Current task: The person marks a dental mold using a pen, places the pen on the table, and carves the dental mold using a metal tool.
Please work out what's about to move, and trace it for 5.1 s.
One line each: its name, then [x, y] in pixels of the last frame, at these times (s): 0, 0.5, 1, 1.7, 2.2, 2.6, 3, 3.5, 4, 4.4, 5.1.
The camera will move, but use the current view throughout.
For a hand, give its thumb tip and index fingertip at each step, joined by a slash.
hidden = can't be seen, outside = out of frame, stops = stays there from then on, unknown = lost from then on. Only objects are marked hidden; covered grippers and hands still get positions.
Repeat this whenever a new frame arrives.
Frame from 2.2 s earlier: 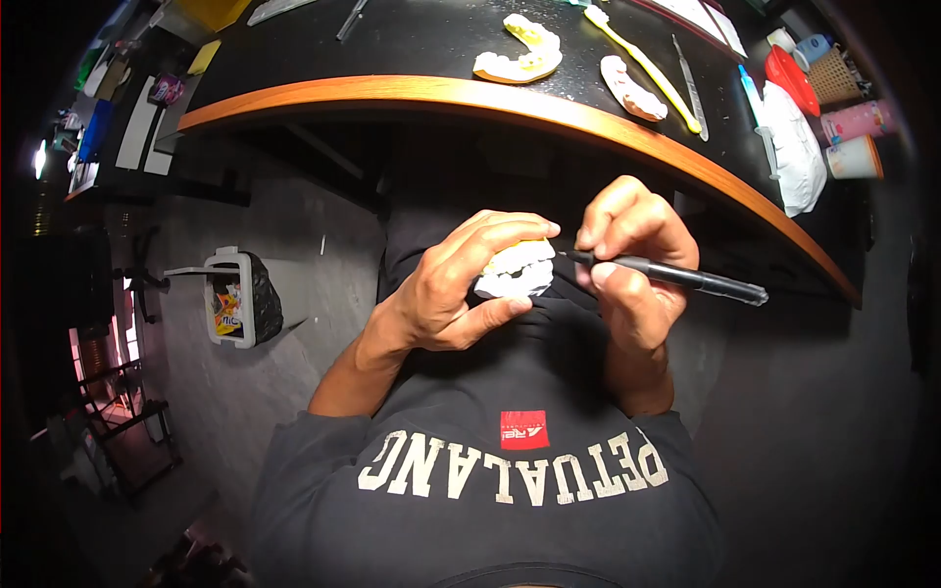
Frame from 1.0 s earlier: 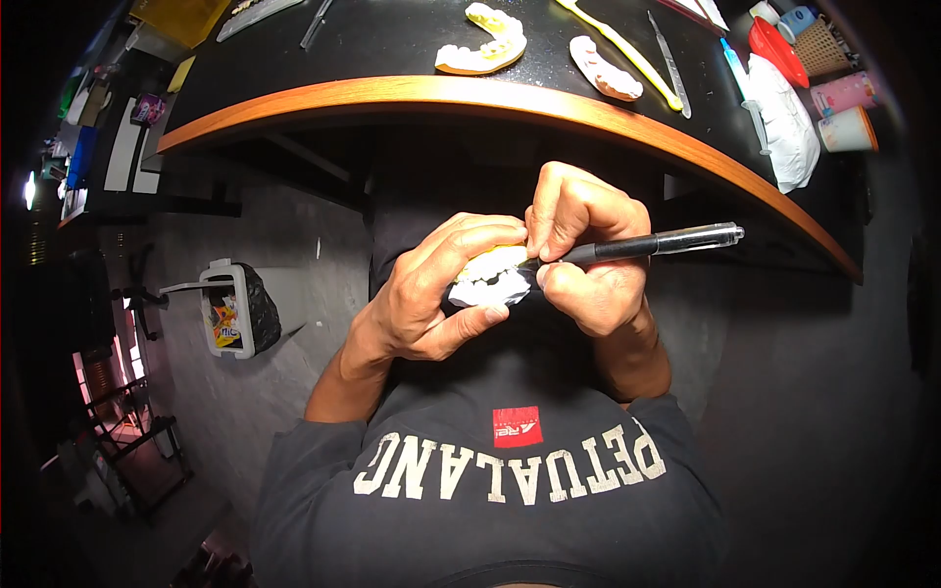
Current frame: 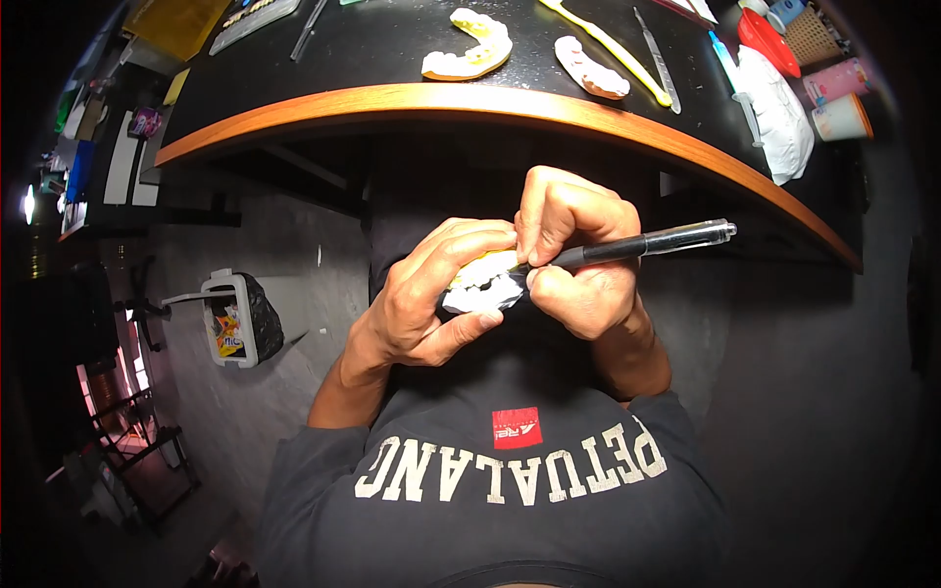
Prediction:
yellow dental mold: [485, 268] [487, 295] [486, 290] [484, 291] [486, 291] [486, 290] [485, 289] [485, 290] [486, 279] [487, 271] [458, 255]
white-grey dental mold: [484, 297] [492, 323] [489, 318] [488, 318] [488, 318] [487, 318] [486, 317] [486, 318] [486, 309] [487, 303] [459, 288]
black pen: [629, 247] [641, 262] [636, 262] [630, 262] [630, 260] [628, 260] [629, 258] [629, 260] [628, 260] [626, 245] [595, 316]
left hand: [508, 324]/[509, 240] [512, 354]/[505, 261] stops
right hand: [542, 275]/[553, 260] [555, 296]/[565, 283] [551, 295]/[560, 278] [550, 296]/[555, 279] [551, 296]/[556, 280] [551, 295]/[556, 279] [550, 294]/[555, 277] [549, 298]/[557, 277] [551, 295]/[556, 279] [543, 281]/[554, 260] [501, 296]/[520, 255]

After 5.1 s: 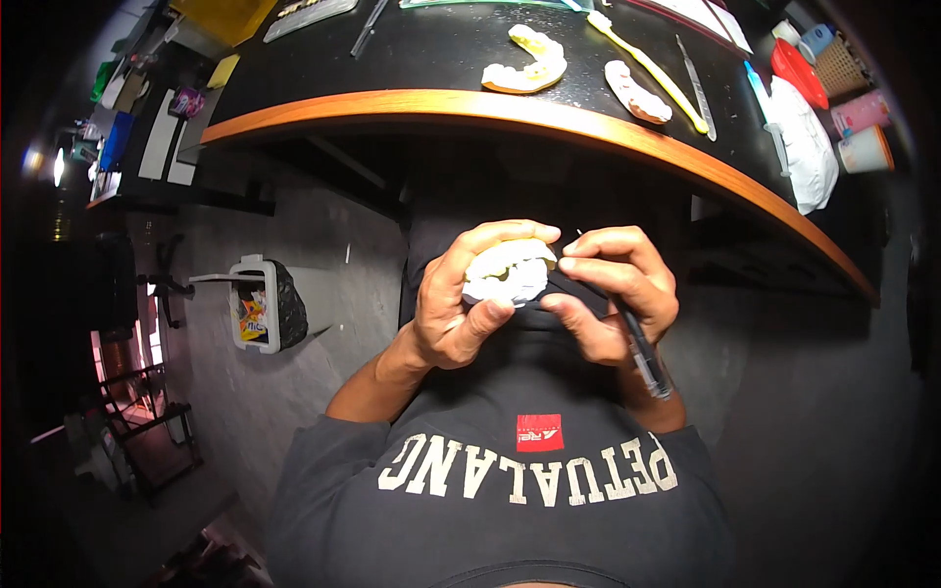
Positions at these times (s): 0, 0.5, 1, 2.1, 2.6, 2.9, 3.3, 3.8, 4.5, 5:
yellow dental mold: [509, 256] [521, 256] [515, 251] [516, 257] [516, 262] [518, 274] [517, 271] [530, 272] [529, 282] [528, 283]
white-grey dental mold: [507, 287] [520, 284] [516, 279] [522, 285] [520, 290] [519, 303] [514, 301] [529, 300] [525, 310] [524, 311]
black pen: [629, 323] [606, 332] [597, 331] [618, 323] [617, 320] [617, 326] [625, 332] [660, 316] [664, 284] [661, 286]
left hand: [510, 309]/[524, 223] [517, 298]/[537, 227] [522, 302]/[526, 219] [545, 313]/[531, 227] [540, 315]/[527, 229] [547, 322]/[528, 244] [529, 338]/[525, 241] [550, 324]/[544, 240] [544, 333]/[551, 261] [543, 335]/[553, 262]
right hand: [543, 299]/[566, 261] [548, 280]/[567, 264] [537, 289]/[560, 259] [538, 299]/[550, 266] [540, 301]/[547, 270] [539, 309]/[544, 279] [548, 309]/[554, 284] [615, 284]/[616, 267] [593, 299]/[599, 287] [590, 303]/[593, 288]

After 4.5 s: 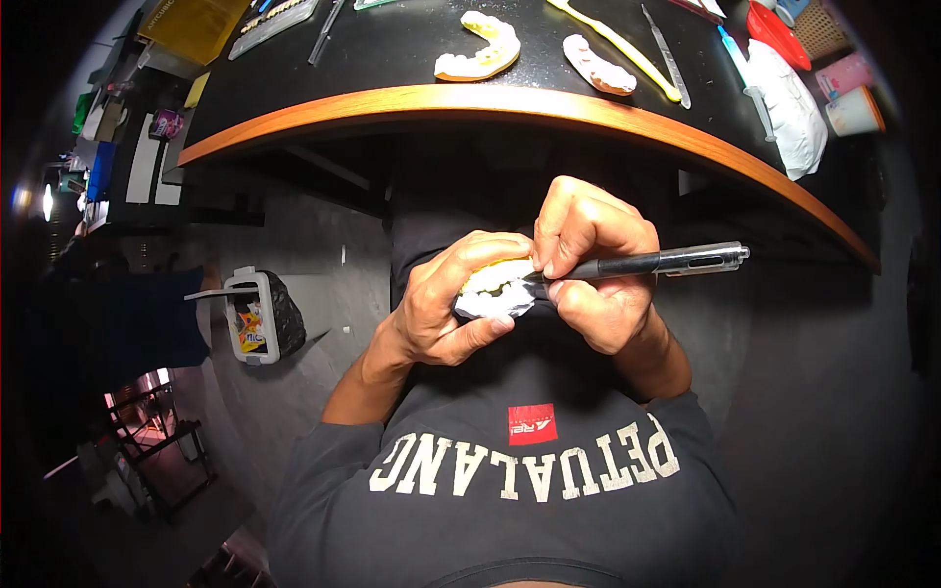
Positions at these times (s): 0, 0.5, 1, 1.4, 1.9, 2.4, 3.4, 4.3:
black pen: [638, 265] [636, 267] [638, 262] [643, 259] [617, 287] [599, 300] stops
left hand: [517, 325]/[518, 249] [516, 327]/[520, 250] [519, 327]/[523, 251] [528, 325]/[528, 251] [528, 309]/[529, 240] [511, 310]/[526, 242] stops
right hand: [562, 286]/[567, 273] [560, 290]/[561, 275] [561, 287]/[565, 274] [571, 279]/[570, 264] [546, 292]/[550, 278] [535, 298]/[532, 290] stops

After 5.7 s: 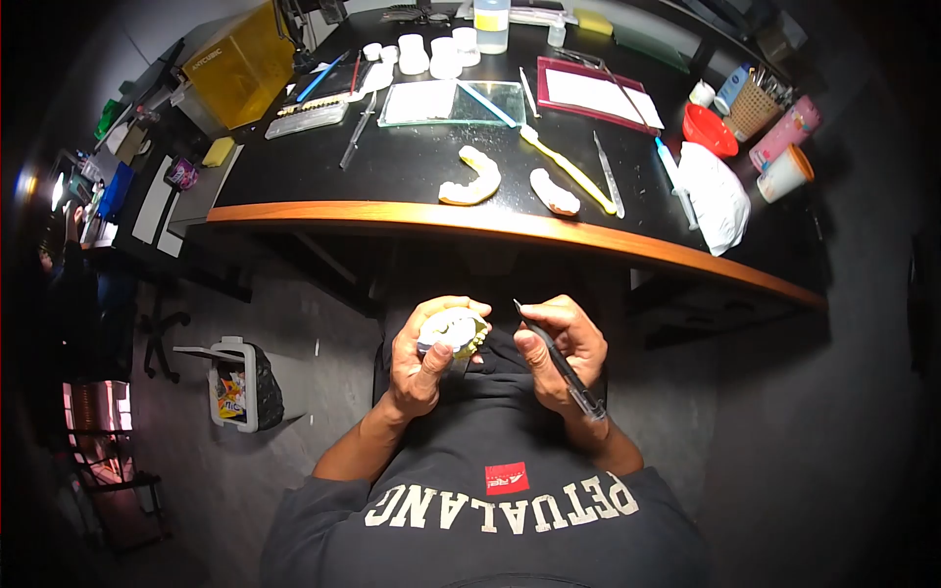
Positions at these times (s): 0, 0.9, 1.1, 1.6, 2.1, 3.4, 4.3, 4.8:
yellow dental mold: [469, 343] [481, 359] [475, 358] [480, 369] [409, 230] [404, 150] [410, 158] [409, 160]
white-grey dental mold: [448, 329] [460, 342] [463, 337] [480, 342] [595, 151] [569, 180] stops
black pen: [560, 363] [529, 380] [524, 376] [543, 379] [659, 212] [625, 195] stops
left hand: [446, 343]/[462, 300] [476, 350]/[488, 323] [479, 344]/[491, 325] [463, 343]/[497, 324] [411, 234]/[416, 189] [416, 144]/[418, 129] [416, 160]/[433, 148] [415, 157]/[432, 150]
right hand: [513, 337]/[524, 312] [479, 369]/[488, 348] [479, 363]/[483, 347] [499, 359]/[506, 343] [610, 167]/[621, 150] [580, 176]/[581, 162] stops

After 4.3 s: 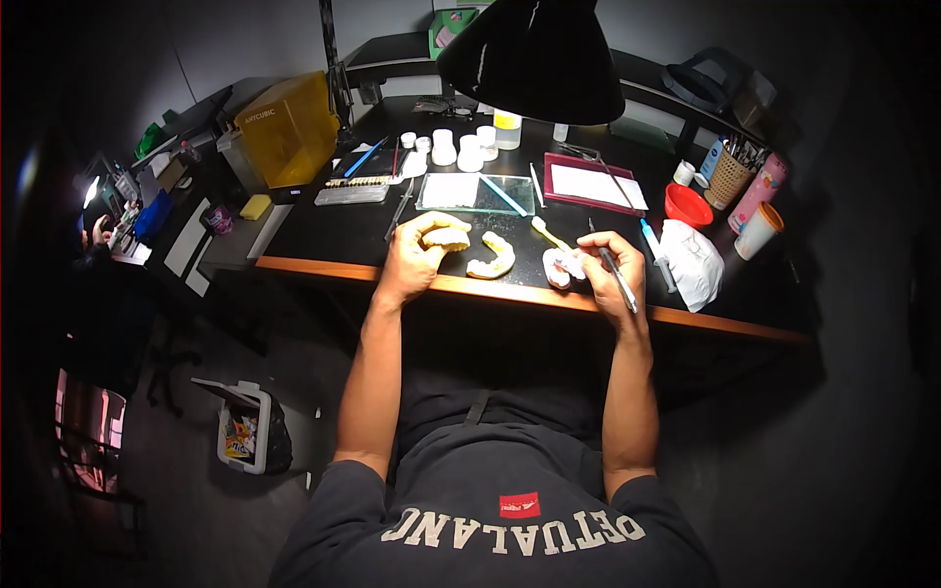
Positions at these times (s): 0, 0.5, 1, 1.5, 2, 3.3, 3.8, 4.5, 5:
black pen: [615, 269] [612, 269] [611, 270] [615, 270] [613, 271] [613, 272] [612, 269] [628, 265] [611, 212]
right hand: [579, 254]/[579, 244] [581, 257]/[580, 244] [584, 257]/[580, 243] [586, 257]/[582, 243] [587, 258]/[581, 244] [586, 260]/[581, 244] [584, 255]/[581, 243] [605, 237]/[608, 227] [623, 197]/[611, 189]

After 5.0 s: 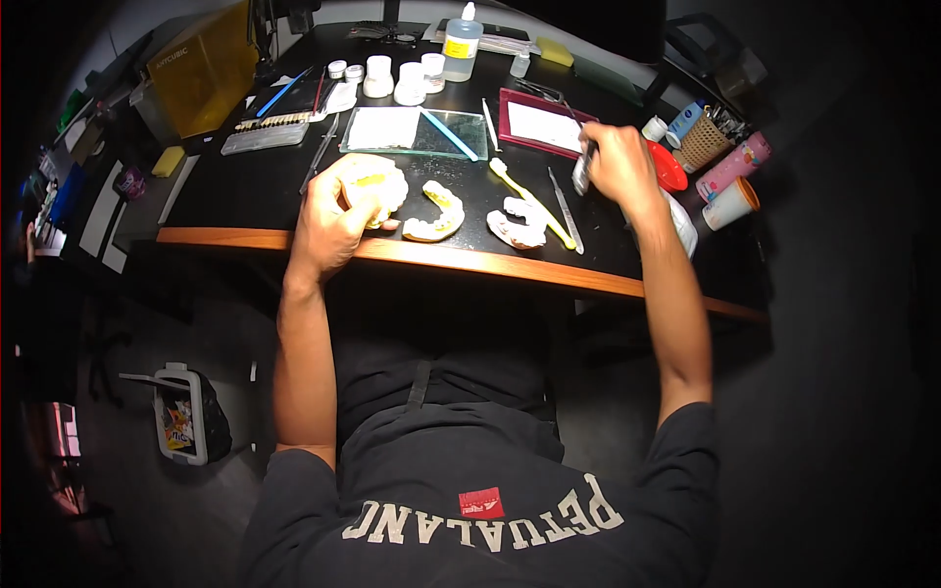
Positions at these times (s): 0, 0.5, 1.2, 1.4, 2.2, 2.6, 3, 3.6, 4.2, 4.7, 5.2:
yellow dental mold: [373, 190] [372, 181] [375, 177] [372, 174] [376, 178] [378, 179] [379, 180] [380, 181] [383, 188] [448, 210] [473, 225]
black pen: [585, 166] [487, 88] [476, 99] stops
metal scalpel: [566, 210] [566, 210] [566, 210] [561, 200] [624, 197] [540, 244] [524, 252] [529, 247] [538, 253] [557, 250] [559, 240]
left hand: [388, 190]/[392, 170] [378, 194]/[388, 164] [377, 206]/[382, 144] [386, 202]/[380, 144] [395, 209]/[379, 152] [400, 209]/[382, 149] [400, 213]/[381, 153] [403, 212]/[383, 148] [408, 221]/[384, 157] [467, 257]/[454, 187] [493, 264]/[477, 194]
right hand: [597, 149]/[584, 138] [519, 83]/[523, 70] [570, 188]/[574, 185] [568, 207]/[576, 206] [629, 207]/[621, 187] [516, 254]/[537, 232] [491, 250]/[515, 242] [500, 232]/[518, 235] [513, 227]/[522, 239] [536, 213]/[541, 205] [530, 231]/[527, 218]

